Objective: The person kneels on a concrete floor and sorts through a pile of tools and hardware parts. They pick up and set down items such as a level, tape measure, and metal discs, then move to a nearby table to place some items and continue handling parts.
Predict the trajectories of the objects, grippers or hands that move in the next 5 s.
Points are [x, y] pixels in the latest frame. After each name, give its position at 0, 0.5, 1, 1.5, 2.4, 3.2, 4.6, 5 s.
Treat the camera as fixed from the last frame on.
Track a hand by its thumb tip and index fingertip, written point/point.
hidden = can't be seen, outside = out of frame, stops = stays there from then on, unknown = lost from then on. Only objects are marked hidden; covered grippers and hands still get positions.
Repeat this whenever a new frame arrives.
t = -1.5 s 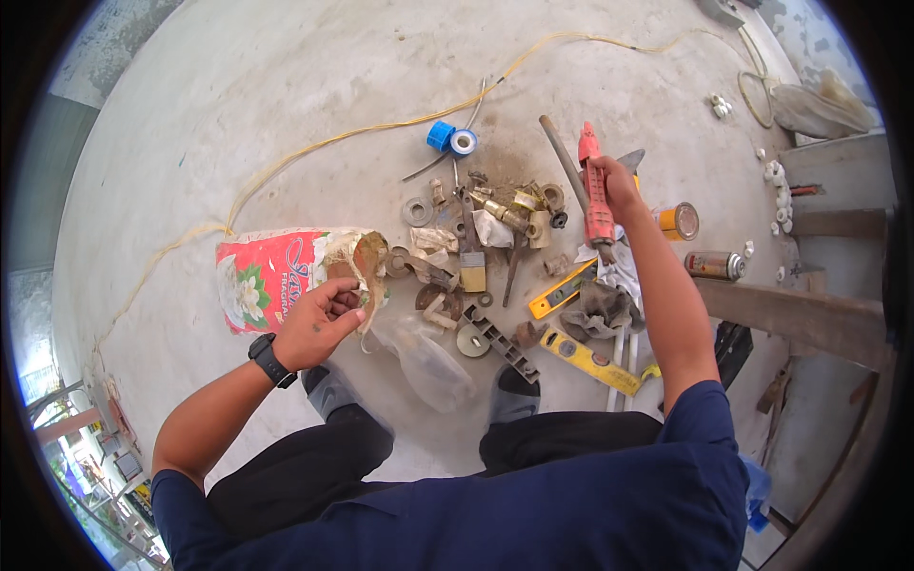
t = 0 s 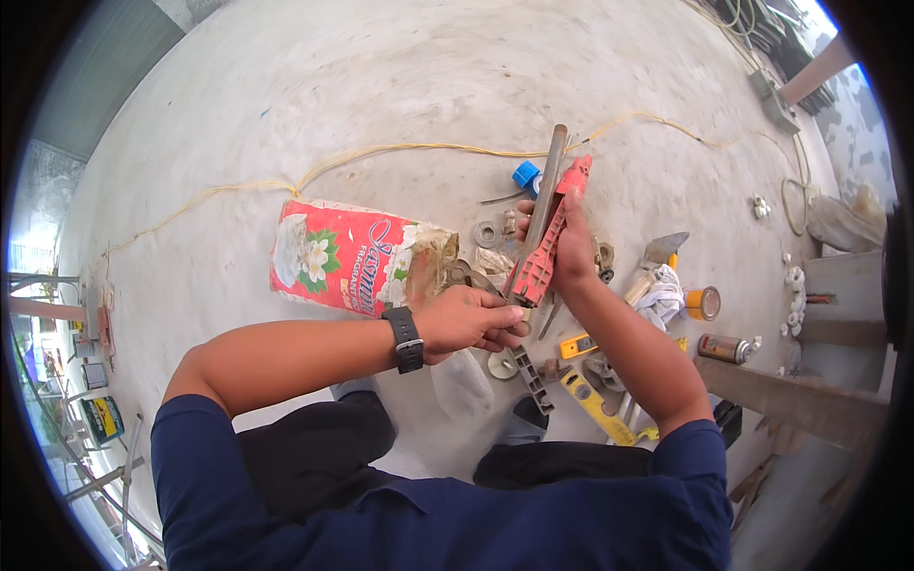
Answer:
red plastic faucet wrench: [550, 236] [549, 227] [550, 222] [610, 203] [615, 209] [572, 226] [558, 227] [573, 244]
long dark metal bar: [541, 211] [535, 204] [537, 210] [561, 292] [539, 306] [535, 272] [507, 274] [510, 282]
left hand: [520, 308]/[524, 317] [527, 299]/[531, 310] [527, 302]/[522, 313] [519, 382]/[519, 392] [481, 391]/[476, 398] [504, 343]/[496, 355] [477, 330]/[480, 314] [482, 330]/[479, 311]
right hand: [575, 189]/[534, 193] [570, 180]/[538, 189] [568, 175]/[541, 186] [623, 165]/[591, 165] [642, 185]/[619, 187] [602, 195]/[573, 197] [573, 239]/[523, 209] [582, 254]/[524, 218]

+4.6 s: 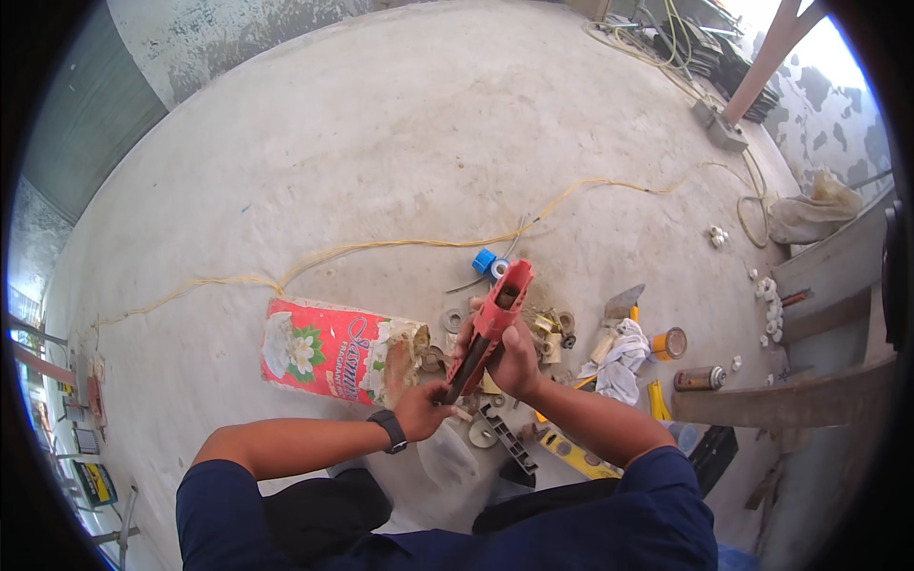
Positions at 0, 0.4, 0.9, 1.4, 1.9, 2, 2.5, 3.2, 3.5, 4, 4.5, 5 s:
red plastic faucet wrench: [490, 325] [496, 336] [498, 324] [495, 323] [499, 320] [503, 314] [520, 295] [523, 302] [519, 287] [520, 283] [507, 292] [498, 281]
long dark metal bar: [473, 360] [475, 365] [472, 353] [471, 354] [475, 352] [481, 349] [494, 341] [493, 333] [508, 306] [515, 290] [501, 294] [499, 292]
left hand: [455, 411]/[456, 396] [459, 410]/[454, 394] [459, 411]/[440, 396] [458, 414]/[439, 397] [461, 412]/[451, 399] [462, 414]/[457, 400] [468, 410]/[470, 399] [463, 374]/[462, 386] [468, 366]/[475, 385] [470, 363]/[483, 379] [463, 359]/[462, 369] [435, 371]/[410, 341]
right hand: [517, 326]/[476, 305] [523, 338]/[476, 313] [513, 323]/[485, 301] [516, 319]/[481, 302] [527, 310]/[485, 301] [534, 301]/[488, 297] [552, 273]/[511, 281] [554, 261]/[526, 276] [559, 244]/[520, 257] [561, 236]/[520, 245] [534, 246]/[515, 261] [488, 310]/[489, 322]

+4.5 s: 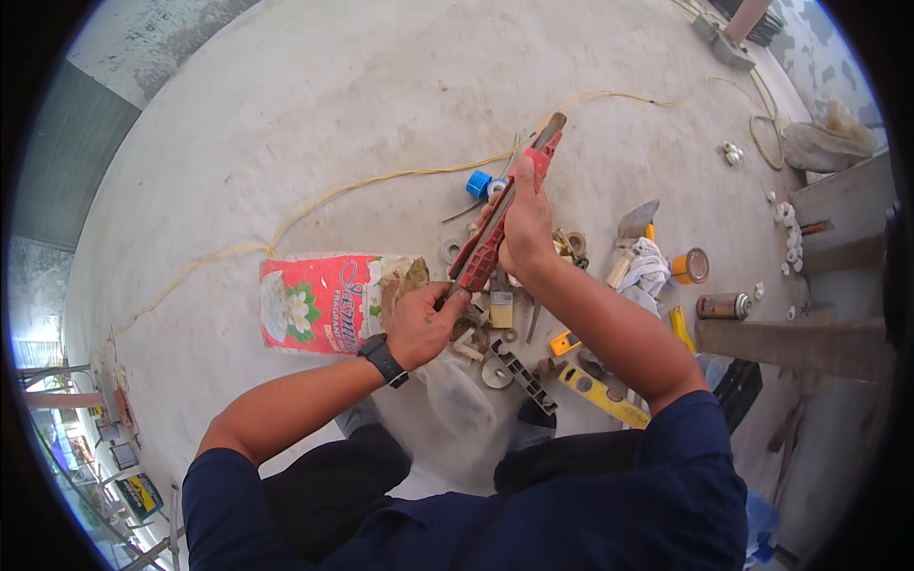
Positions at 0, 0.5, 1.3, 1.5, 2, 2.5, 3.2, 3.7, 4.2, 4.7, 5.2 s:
red and white rice sack: [340, 303] [340, 303] [349, 294] [348, 291] [354, 280] [356, 274] [354, 300] [347, 304] stops
red plastic faucet wrench: [503, 214] [494, 203] [401, 289] [392, 284] [377, 297] hidden hidden hidden hidden hidden [390, 299]
rusty metal file: [534, 317] [534, 317] [534, 317] [534, 317] [534, 317] [534, 317] [534, 317] [534, 317] [545, 310] [598, 301] [457, 330]
left hand: [461, 295]/[464, 305] [432, 312]/[402, 281] [326, 325]/[340, 297] [320, 330]/[322, 285] [340, 361]/[344, 314] [367, 367]/[377, 314] [397, 356]/[395, 326] [388, 354]/[383, 329] [387, 341]/[390, 326] [398, 344]/[403, 326] [361, 346]/[373, 293]
right hand: [528, 159]/[509, 178] [484, 236]/[489, 250] [408, 313]/[415, 296] [400, 307]/[405, 296] [378, 326]/[379, 311] [339, 361]/[336, 358] [545, 261]/[552, 253] [523, 301]/[538, 296] [539, 300]/[553, 312] [596, 304]/[617, 315] [481, 336]/[491, 341]

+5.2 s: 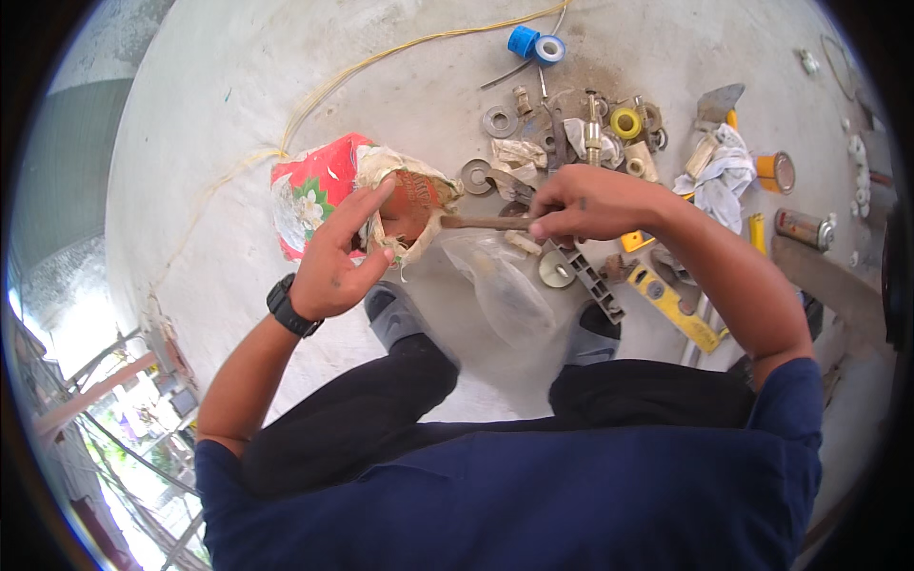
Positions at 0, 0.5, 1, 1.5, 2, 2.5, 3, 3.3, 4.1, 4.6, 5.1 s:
red and white rice sack: [351, 200] [340, 214] [331, 210] [339, 214] [343, 217] [367, 212] [370, 208] [374, 211] [374, 206] [374, 207] [379, 213]
dark-handled paintbrush: [560, 146] [560, 146] [560, 146] [560, 146] [560, 146] [560, 146] [560, 177] [559, 176] [685, 77] [689, 61] [649, 71]
left hand: [382, 254]/[390, 184] [382, 299]/[370, 201] [374, 299]/[353, 188] [380, 309]/[376, 210] [397, 320]/[393, 212] [448, 300]/[449, 222] [470, 286]/[462, 232] [456, 299]/[454, 245] [450, 294]/[451, 247] [446, 287]/[447, 244] [449, 283]/[452, 242]
right hand: [539, 231]/[553, 237] [410, 243]/[411, 240] [333, 231]/[328, 228] [354, 224]/[346, 234] [357, 275]/[347, 272] [541, 197]/[525, 186] [567, 158]/[562, 157] [557, 148]/[557, 146] [703, 78]/[698, 70] [706, 89]/[700, 79] [674, 82]/[669, 105]

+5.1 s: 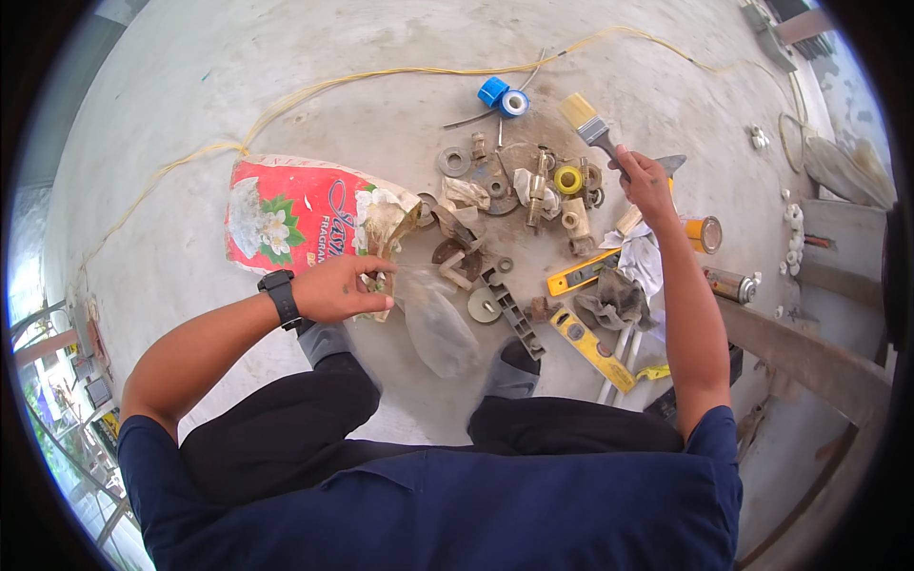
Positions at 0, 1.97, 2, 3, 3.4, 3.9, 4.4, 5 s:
dark-handled paintbrush: [600, 137] [603, 242] [603, 240] [687, 289] [722, 295] [764, 303] [740, 259] [672, 224]
clear plastic bag: [437, 325] [503, 208] [504, 204] [373, 114] [383, 102] [367, 107] stops
white cloth rag: [640, 261] [640, 261] [640, 261] [640, 261] [674, 237] [800, 240] [717, 244] [719, 245]
left hand: [387, 304]/[393, 266] [462, 175]/[469, 167] [464, 166]/[471, 158] [329, 96]/[327, 89] [358, 126]/[359, 110] [403, 140]/[405, 125] [379, 160]/[381, 145] [359, 253]/[361, 236]
right hand: [620, 149]/[612, 169] [566, 234]/[575, 235] [567, 229]/[578, 232] [686, 222]/[690, 227] [698, 223]/[700, 225] [787, 235]/[786, 249] [729, 231]/[733, 248] [671, 185]/[678, 192]

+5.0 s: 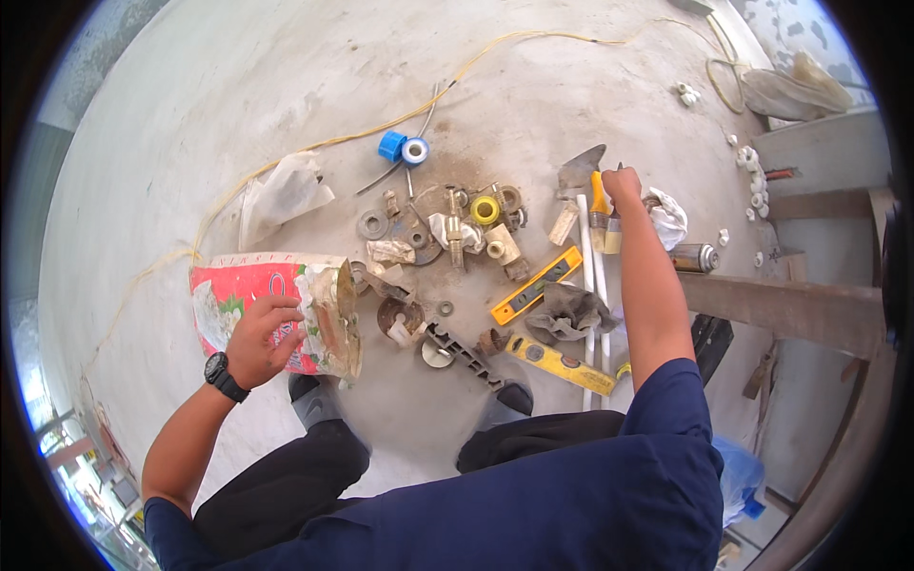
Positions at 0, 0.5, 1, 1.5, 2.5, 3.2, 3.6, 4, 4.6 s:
brass valve fitting: [454, 228] [454, 228] [454, 228] [454, 228] [434, 261] [411, 433] stops
dark-handled paintbrush: [615, 214] [613, 216] [526, 141] [513, 142] stops
yellow-handled paintbrush: [601, 207] [611, 206] [502, 135] [508, 155] stops
left hand: [301, 335]/[299, 319] [288, 327]/[286, 314] [294, 349]/[291, 332] [313, 393]/[301, 392] [358, 406]/[350, 394] [357, 373]/[346, 345] [367, 380]/[363, 354] [355, 395]/[345, 334] [351, 410]/[346, 354]
right hand: [604, 175]/[614, 179] [608, 183]/[614, 186] [495, 140]/[487, 127] [460, 178]/[470, 171] [448, 271]/[433, 244] [419, 346]/[415, 340] [412, 346]/[413, 337] [373, 336]/[380, 329] [377, 235]/[368, 226]

